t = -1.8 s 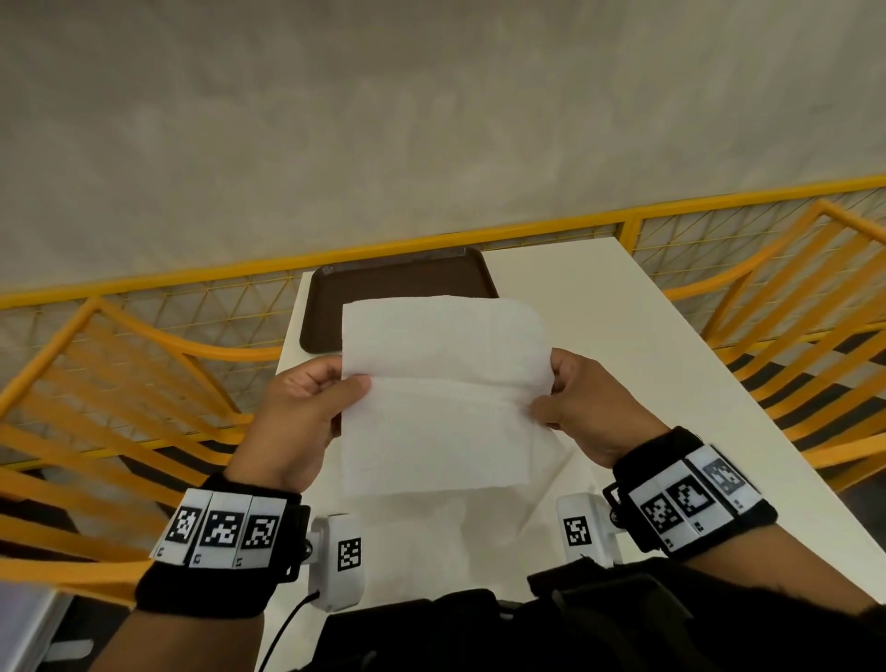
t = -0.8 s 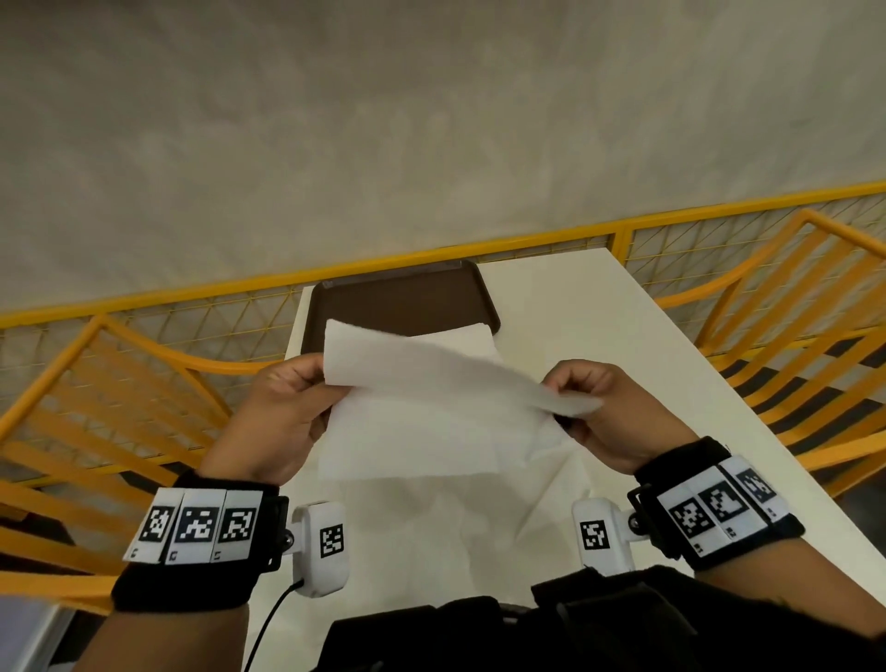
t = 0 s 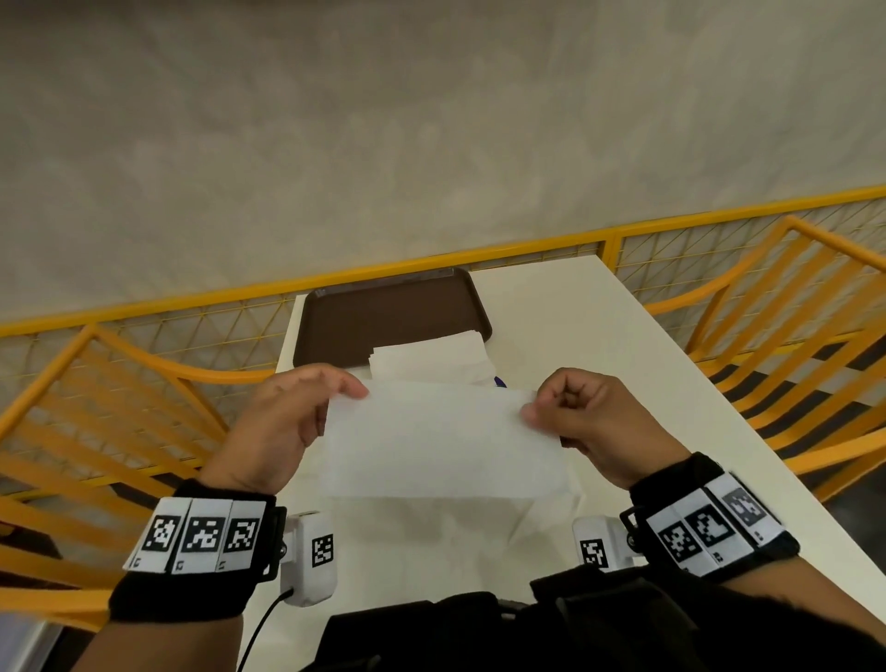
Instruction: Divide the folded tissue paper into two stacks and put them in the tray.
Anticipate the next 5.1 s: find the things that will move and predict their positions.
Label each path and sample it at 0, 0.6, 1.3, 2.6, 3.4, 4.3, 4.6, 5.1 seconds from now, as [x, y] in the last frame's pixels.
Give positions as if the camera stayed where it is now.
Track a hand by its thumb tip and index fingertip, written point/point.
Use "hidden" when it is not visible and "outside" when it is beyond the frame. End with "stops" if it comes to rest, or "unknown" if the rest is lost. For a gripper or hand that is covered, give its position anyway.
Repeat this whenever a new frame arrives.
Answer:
white tissue sheet: [443, 441] [455, 461] [423, 353] [442, 326] hidden hidden hidden hidden
white tissue sheet: hidden hidden hidden [497, 383] [391, 325] [438, 368] [450, 345] [460, 373]
left hand: [337, 383]/[357, 390] [434, 432]/[460, 438] [375, 372]/[383, 339] [473, 408]/[442, 311] [380, 293]/[374, 276] [348, 350]/[349, 351] [350, 329]/[356, 294] [411, 381]/[410, 364]
right hand: [518, 415]/[544, 418] [460, 464]/[470, 452] [551, 417]/[549, 423] [513, 341]/[496, 344] [532, 371]/[504, 296] [516, 326]/[505, 339] [523, 302]/[519, 320] [526, 336]/[525, 351]

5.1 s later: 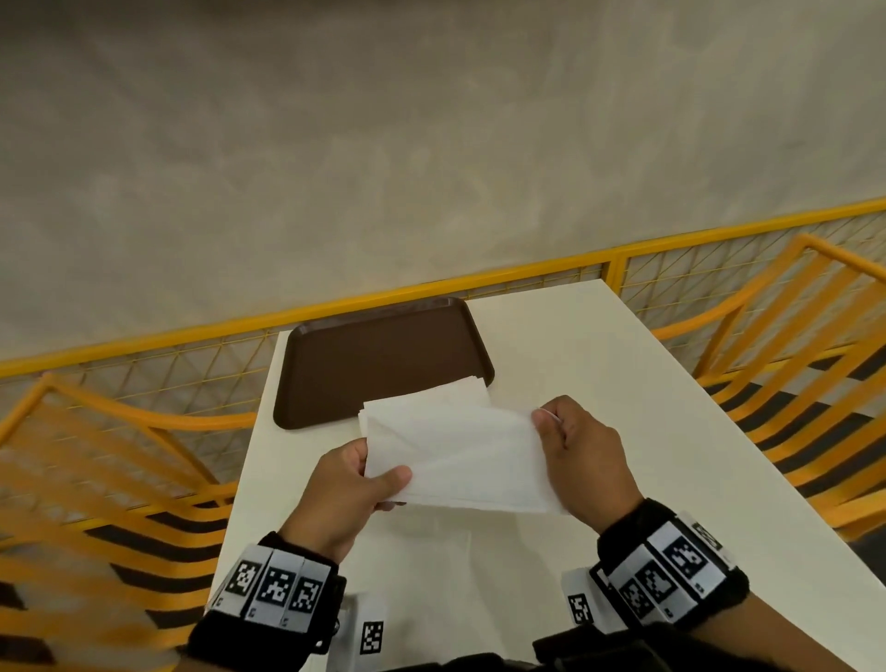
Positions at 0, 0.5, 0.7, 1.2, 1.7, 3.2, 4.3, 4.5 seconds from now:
white tissue sheet: [464, 459] [459, 427] [430, 406] [428, 414] stops
white tissue sheet: hidden hidden hidden hidden hidden [478, 510] [390, 494] [387, 501]
left hand: [405, 469]/[404, 445] [379, 426]/[397, 409] [362, 425]/[376, 400] [377, 430]/[366, 407] [352, 643]/[320, 576] [399, 477]/[386, 468] [280, 501]/[299, 414] [253, 516]/[286, 433]
right hand: [541, 410]/[541, 428] [535, 408]/[530, 411] [549, 426]/[545, 423] [524, 493]/[524, 490] [443, 552]/[450, 534] [514, 398]/[510, 371] [493, 413]/[484, 405] [495, 454]/[496, 417]

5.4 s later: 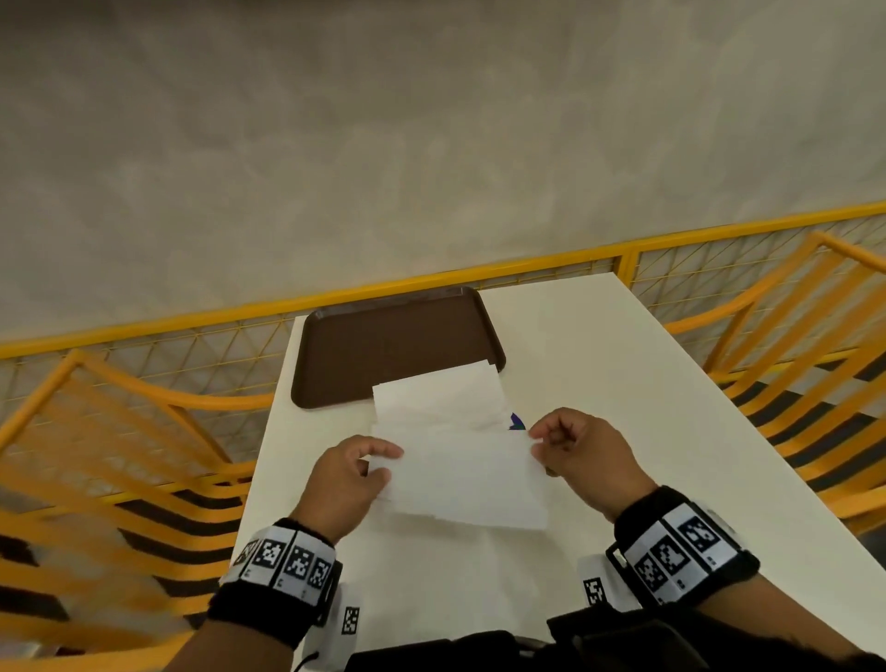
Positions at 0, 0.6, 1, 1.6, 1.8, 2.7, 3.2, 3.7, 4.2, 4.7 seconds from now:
white tissue sheet: [460, 477] [449, 380] [443, 399] stops
white tissue sheet: hidden hidden hidden [426, 536] [445, 548] [450, 560] [389, 476] [423, 448] [424, 425] [431, 467]
left hand: [385, 470]/[403, 454] [384, 418]/[403, 393] [380, 452]/[376, 439] [388, 625]/[362, 562] [406, 622]/[381, 516] [431, 534]/[418, 528] [361, 448]/[370, 430] [402, 397]/[408, 372] [340, 420]/[352, 401] [328, 434]/[338, 438]
right hand: [536, 448]/[533, 443] [560, 468]/[558, 470] [477, 552]/[494, 512] [502, 526]/[517, 518] [524, 522]/[520, 513] [495, 526]/[503, 515] [489, 457]/[480, 459] [469, 446]/[447, 479] [519, 404]/[502, 405] [541, 422]/[534, 436]

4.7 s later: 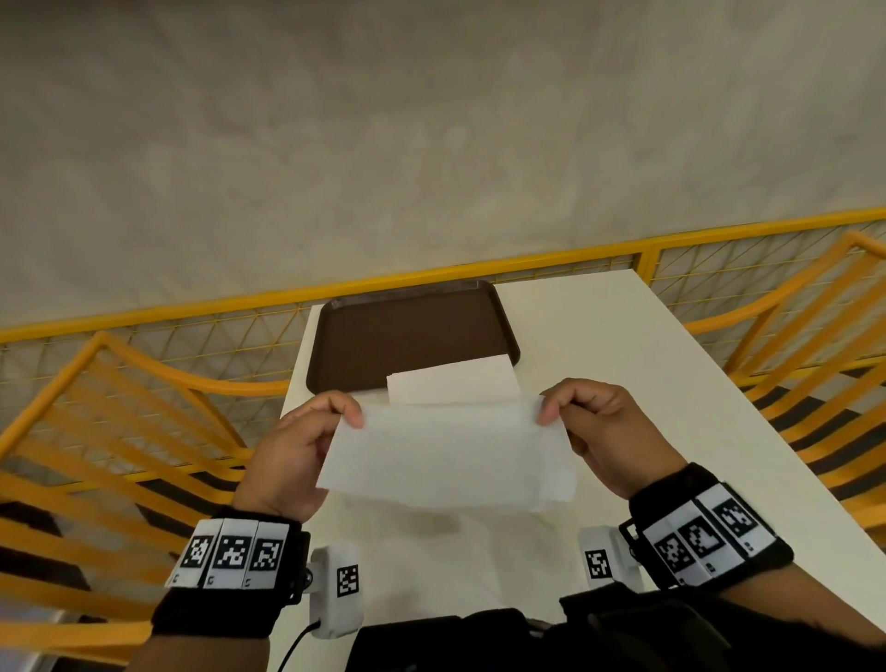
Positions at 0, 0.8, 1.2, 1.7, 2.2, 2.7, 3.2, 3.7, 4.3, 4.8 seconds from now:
white tissue sheet: [447, 454] [455, 371] [461, 379] [457, 389] stops
white tissue sheet: hidden hidden hidden [483, 525] [483, 529] [470, 509] [395, 453] [428, 408] [453, 415] [460, 434]
left hand: [343, 421]/[353, 424] [390, 403]/[412, 370] [413, 409]/[417, 390] [422, 532]/[408, 501] [430, 506]/[406, 525] [420, 475]/[407, 475] [374, 385]/[377, 379] [379, 356]/[403, 331] [366, 411]/[371, 364] [347, 404]/[363, 405]
right hand: [556, 416]/[550, 429] [571, 455]/[563, 449] [537, 547]/[554, 517] [552, 506]/[553, 504] [552, 498]/[556, 496] [521, 522]/[537, 442] [485, 446]/[463, 484] [508, 413]/[461, 427] [539, 369]/[521, 358] [576, 401]/[553, 407]

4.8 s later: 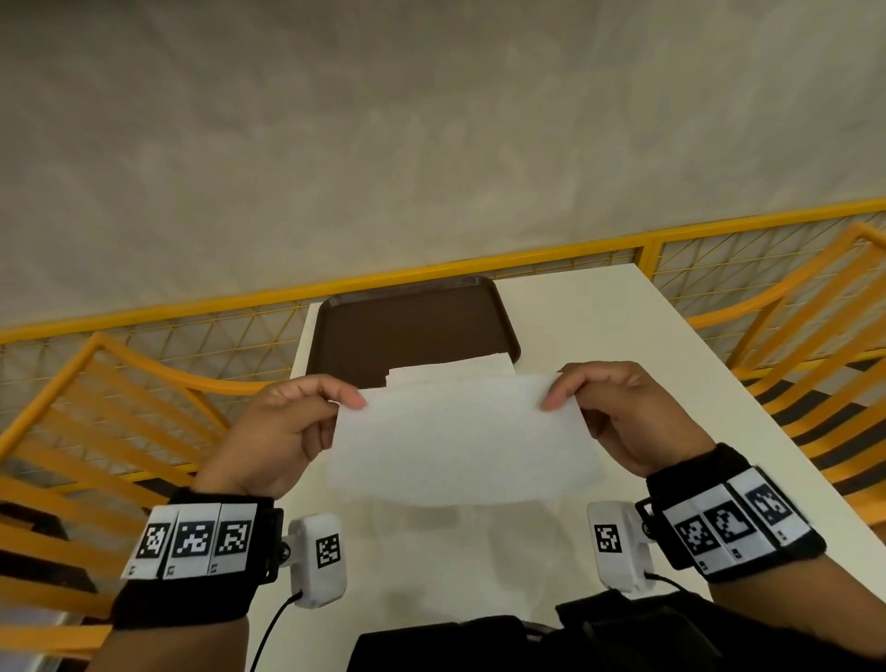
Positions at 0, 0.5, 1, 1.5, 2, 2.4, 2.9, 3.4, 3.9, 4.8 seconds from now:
white tissue sheet: [457, 441] [468, 443] [458, 381] [456, 386] [452, 368] [452, 368] [452, 368] [452, 368] [452, 368] hidden
white tissue sheet: hidden hidden hidden [476, 511] [502, 472] [465, 410] [492, 395] [484, 403] [480, 425] [465, 401]
left hand: [343, 407]/[359, 409] [394, 441]/[409, 423] [402, 395]/[416, 378] [410, 403]/[407, 389] [478, 475]/[464, 384] [428, 381]/[432, 378] [366, 382]/[418, 385] [399, 397]/[382, 335] [393, 400]/[392, 381] [416, 400]/[421, 392]
right hand: [577, 403]/[553, 410] [537, 427]/[535, 425] [565, 468]/[559, 463] [537, 502]/[543, 500] [532, 425]/[534, 428] [545, 414]/[543, 376] [564, 354]/[557, 350] [559, 391]/[587, 341] [553, 391]/[556, 384] [529, 376]/[525, 379]

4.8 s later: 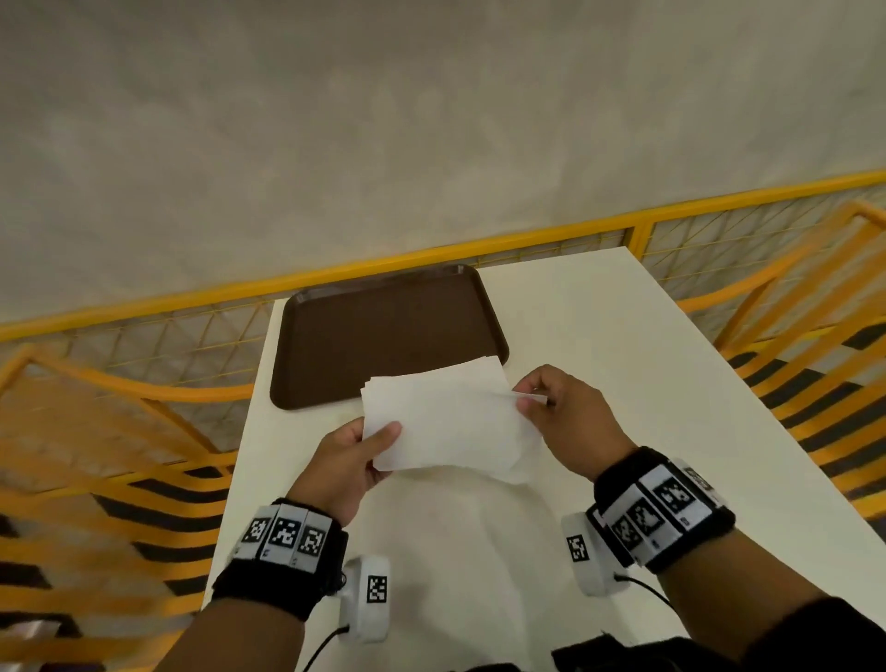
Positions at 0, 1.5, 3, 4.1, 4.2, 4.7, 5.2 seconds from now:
white tissue sheet: [451, 427] [432, 416] [432, 416] hidden hidden hidden hidden
white tissue sheet: [457, 561] [454, 525] [453, 523] [437, 406] [438, 408] hidden hidden
stack of folded white tissues: [440, 373] [440, 373] [440, 373] [440, 373] [440, 373] [430, 394] [424, 397]
left hand: [395, 426]/[401, 416] [418, 506]/[409, 488] [315, 484]/[341, 483] [378, 420]/[382, 395] [380, 421]/[380, 397] [401, 403]/[376, 421] [416, 422]/[373, 420]
right hand: [523, 396]/[519, 399] [493, 504]/[501, 491] [545, 460]/[544, 472] [495, 376]/[486, 377] [492, 377]/[484, 374] [463, 396]/[498, 390] [455, 402]/[466, 385]

